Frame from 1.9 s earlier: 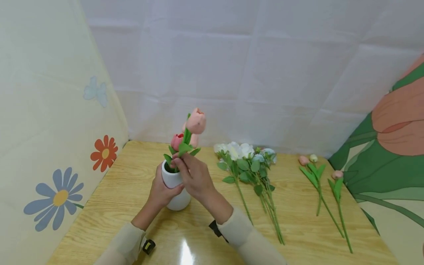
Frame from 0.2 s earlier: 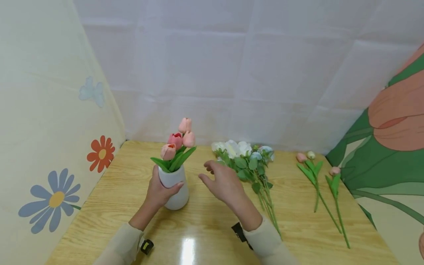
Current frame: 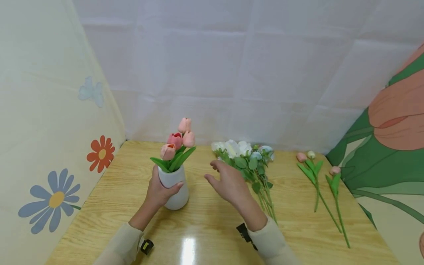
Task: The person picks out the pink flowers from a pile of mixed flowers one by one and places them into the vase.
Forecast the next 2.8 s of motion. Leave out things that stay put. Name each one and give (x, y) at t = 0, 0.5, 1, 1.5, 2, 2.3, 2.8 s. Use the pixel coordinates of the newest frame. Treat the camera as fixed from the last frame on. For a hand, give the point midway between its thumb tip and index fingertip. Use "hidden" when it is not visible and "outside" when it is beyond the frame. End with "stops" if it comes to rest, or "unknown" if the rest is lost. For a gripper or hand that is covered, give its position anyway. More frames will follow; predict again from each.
right hand: (216, 170) (236, 171) (255, 173) (273, 177) (288, 179) (297, 180) (309, 182)

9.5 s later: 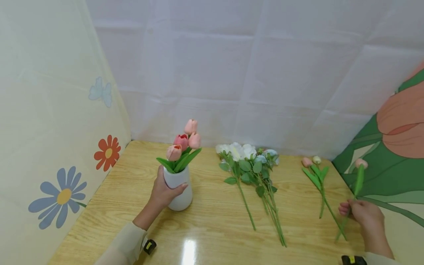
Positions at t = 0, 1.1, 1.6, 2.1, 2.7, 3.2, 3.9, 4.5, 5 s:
pink tulip: (354, 198) (343, 185) (336, 180) (331, 175) (324, 173) (318, 168) (301, 164) (287, 161) (280, 158)
right hand: (359, 203) (348, 190) (340, 185) (334, 180) (325, 178) (318, 174) (303, 169) (289, 167) (282, 164)

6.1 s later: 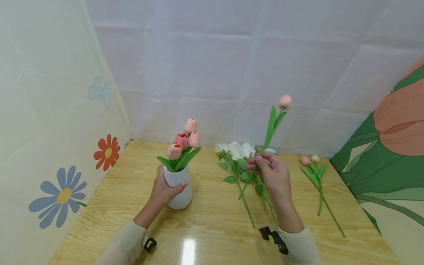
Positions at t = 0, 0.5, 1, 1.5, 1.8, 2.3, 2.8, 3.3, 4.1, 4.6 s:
pink tulip: (264, 148) (256, 145) (244, 141) (234, 137) (229, 133) (223, 129) (219, 129) (210, 130) (203, 135) (206, 139)
right hand: (265, 157) (256, 154) (242, 153) (231, 149) (224, 147) (218, 144) (212, 141) (204, 142) (200, 147) (202, 149)

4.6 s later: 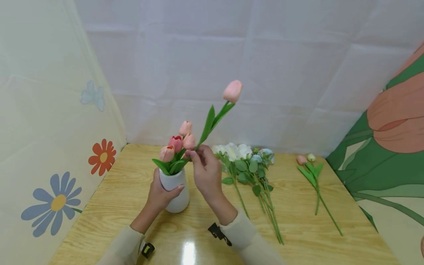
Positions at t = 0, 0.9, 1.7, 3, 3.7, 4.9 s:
pink tulip: (201, 141) (180, 157) (187, 165) stops
right hand: (197, 151) (183, 169) (190, 166) (278, 171) (301, 175) (326, 187)

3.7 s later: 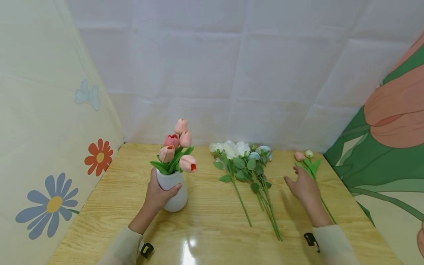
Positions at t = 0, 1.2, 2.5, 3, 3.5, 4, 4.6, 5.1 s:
white tulip: (314, 174) (314, 174) (319, 177) (322, 170) (306, 162) (287, 170) (285, 178) (286, 179)
right hand: (299, 172) (324, 183) (333, 198) (342, 195) (326, 183) (306, 190) (302, 193) (317, 190)

